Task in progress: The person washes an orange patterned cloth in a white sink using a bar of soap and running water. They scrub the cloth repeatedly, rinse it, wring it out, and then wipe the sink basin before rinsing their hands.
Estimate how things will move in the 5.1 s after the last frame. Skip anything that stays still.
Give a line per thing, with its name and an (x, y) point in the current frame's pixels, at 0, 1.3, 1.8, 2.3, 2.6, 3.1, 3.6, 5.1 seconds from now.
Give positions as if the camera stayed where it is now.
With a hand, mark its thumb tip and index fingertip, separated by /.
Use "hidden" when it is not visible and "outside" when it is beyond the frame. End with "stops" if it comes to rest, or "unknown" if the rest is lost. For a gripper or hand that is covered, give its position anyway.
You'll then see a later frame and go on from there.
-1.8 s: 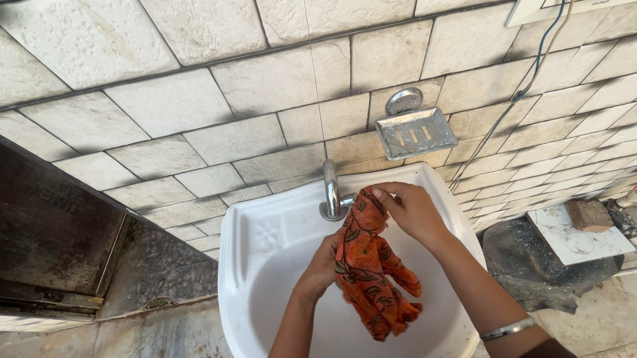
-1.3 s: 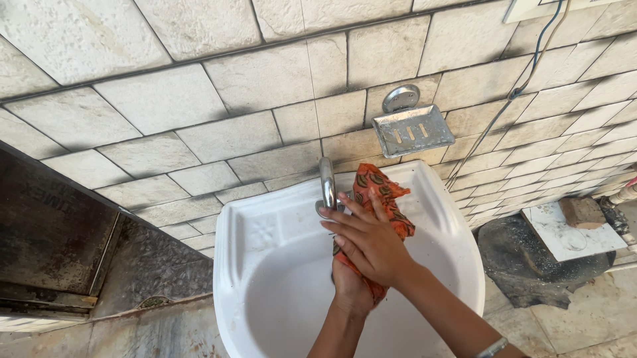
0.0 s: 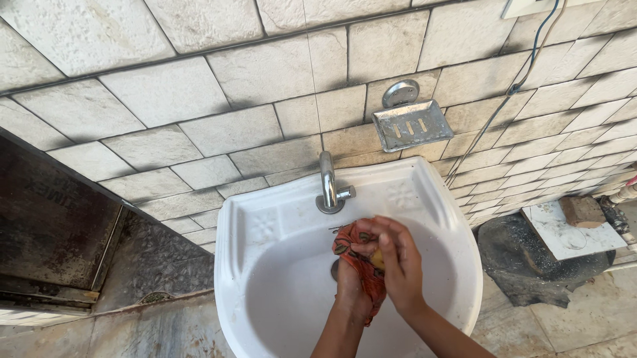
orange patterned cloth: (360, 264) (376, 239) (370, 233) (363, 250) (359, 246) (361, 262) (377, 244) (355, 252)
small amber soap bar: (377, 260) hidden hidden (383, 228) hidden hidden hidden hidden
left hand: (353, 234)/(378, 230) (351, 238)/(375, 225) (342, 235)/(370, 223) (331, 229)/(361, 217) (350, 232)/(376, 217) (345, 223)/(358, 234) (327, 227)/(341, 220) (337, 236)/(358, 221)
right hand: (383, 235)/(374, 219) (355, 251)/(343, 227) (353, 260)/(343, 233) (389, 222)/(382, 213) (369, 238)/(360, 219) (389, 226)/(374, 235) (403, 205)/(392, 226) (360, 236)/(349, 219)

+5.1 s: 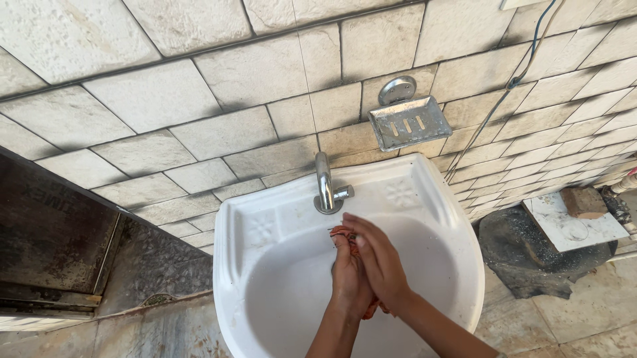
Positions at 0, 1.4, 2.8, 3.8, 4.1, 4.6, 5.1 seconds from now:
orange patterned cloth: (353, 255) (366, 237) (366, 295) (373, 257) (365, 253) (385, 277) (359, 254)
left hand: (335, 238)/(356, 221) (344, 263)/(353, 263) (331, 225)/(359, 214) (366, 231)/(371, 252) (356, 233)/(342, 233) (349, 233)/(367, 218) (326, 231)/(348, 209)
right hand: (358, 238)/(346, 221) (368, 231)/(360, 232) (340, 224)/(329, 212) (386, 211)/(359, 222) (390, 210)/(376, 210) (357, 205)/(345, 199) (403, 212)/(380, 221)

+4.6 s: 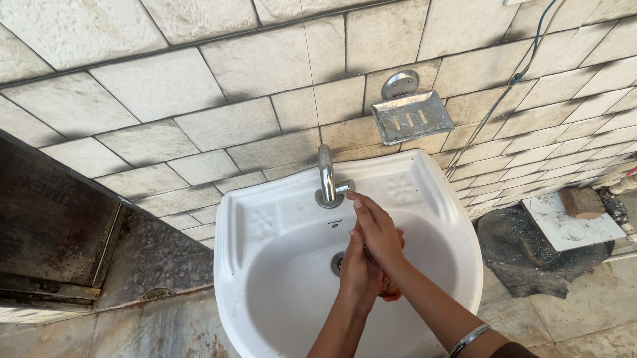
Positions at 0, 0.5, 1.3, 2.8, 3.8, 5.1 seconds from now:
orange patterned cloth: (385, 273) (360, 251) (366, 252) (363, 267) (352, 240) (359, 224)
small amber soap bar: hidden (389, 235) (366, 259) hidden hidden hidden
left hand: (351, 230)/(368, 216) (328, 229)/(349, 207) (352, 238)/(371, 230) (355, 234)/(361, 235) (263, 217)/(268, 221) (354, 222)/(361, 197)
right hand: (359, 203)/(347, 197) (403, 210)/(381, 219) (363, 219)/(349, 224) (381, 222)/(367, 232) (425, 198)/(418, 206) (371, 226)/(360, 210)

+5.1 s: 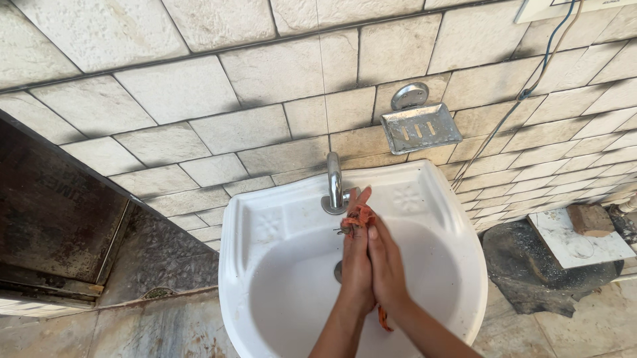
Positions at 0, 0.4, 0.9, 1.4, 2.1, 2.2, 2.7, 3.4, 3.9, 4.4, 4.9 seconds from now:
orange patterned cloth: (362, 227) (382, 242) (316, 257) (360, 249) (366, 270) (376, 242) (350, 227) (358, 252) (354, 244) (355, 248) (372, 240)
left hand: (358, 224)/(365, 200) (393, 261)/(350, 213) (328, 264)/(322, 246) (348, 242)/(356, 224) (365, 240)/(351, 234) (381, 246)/(361, 222) (335, 240)/(360, 223) (329, 236)/(344, 229) (340, 232)/(349, 216) (339, 230)/(358, 222) (337, 227)/(357, 218)
right hand: (374, 229)/(364, 213) (398, 214)/(378, 215) (461, 207)/(446, 197) (366, 217)/(352, 210) (369, 228)/(354, 228) (392, 222)/(375, 219) (351, 246)/(343, 223) (373, 254)/(365, 241) (345, 250)/(357, 254) (343, 231)/(351, 233) (413, 205)/(404, 210)

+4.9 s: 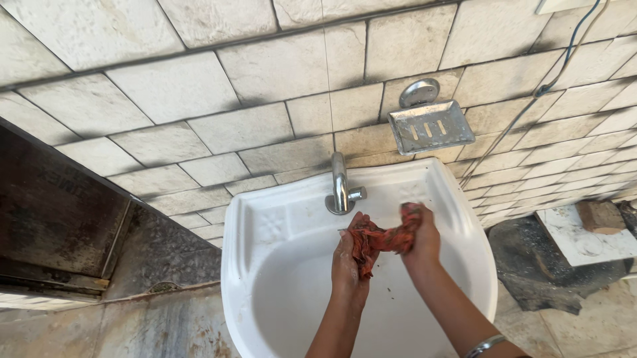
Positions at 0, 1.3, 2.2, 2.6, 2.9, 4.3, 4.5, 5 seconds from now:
orange patterned cloth: (378, 240) (356, 247) (354, 234) (345, 236) (356, 238) (386, 232) (392, 223) (421, 237)
left hand: (342, 227)/(362, 217) (329, 233)/(342, 222) (295, 250)/(290, 237) (283, 223)/(276, 228) (315, 246)/(303, 229) (267, 219)/(269, 222) (286, 217)/(284, 213) (264, 232)/(257, 208)
right hand: (422, 203)/(412, 209) (370, 241)/(366, 249) (417, 236)/(417, 210) (419, 223)/(419, 211) (452, 180)/(452, 177) (501, 170)/(491, 178) (497, 177)/(484, 187) (628, 137)/(611, 142)

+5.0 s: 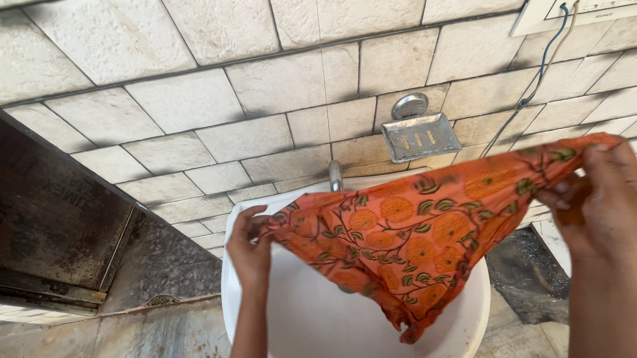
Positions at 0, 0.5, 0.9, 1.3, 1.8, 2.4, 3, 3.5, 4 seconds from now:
orange patterned cloth: (413, 234) (378, 230) (374, 239) (348, 241) (346, 241) (342, 253) (325, 272) (362, 253) (341, 258)
left hand: (268, 230)/(263, 207) (209, 222)/(215, 225) (153, 205)/(170, 209) (248, 202)/(258, 199) (354, 271)/(347, 219) (322, 277)/(327, 236) (253, 276)/(276, 232) (244, 244)/(275, 188) (308, 239)/(293, 206)
right hand: (593, 145)/(577, 148) (615, 182)/(613, 177) (615, 170)/(604, 176) (477, 178)/(473, 193) (368, 260)/(362, 246) (368, 277)/(346, 258) (414, 239)/(407, 225) (465, 262)/(451, 236) (434, 208)/(427, 197)

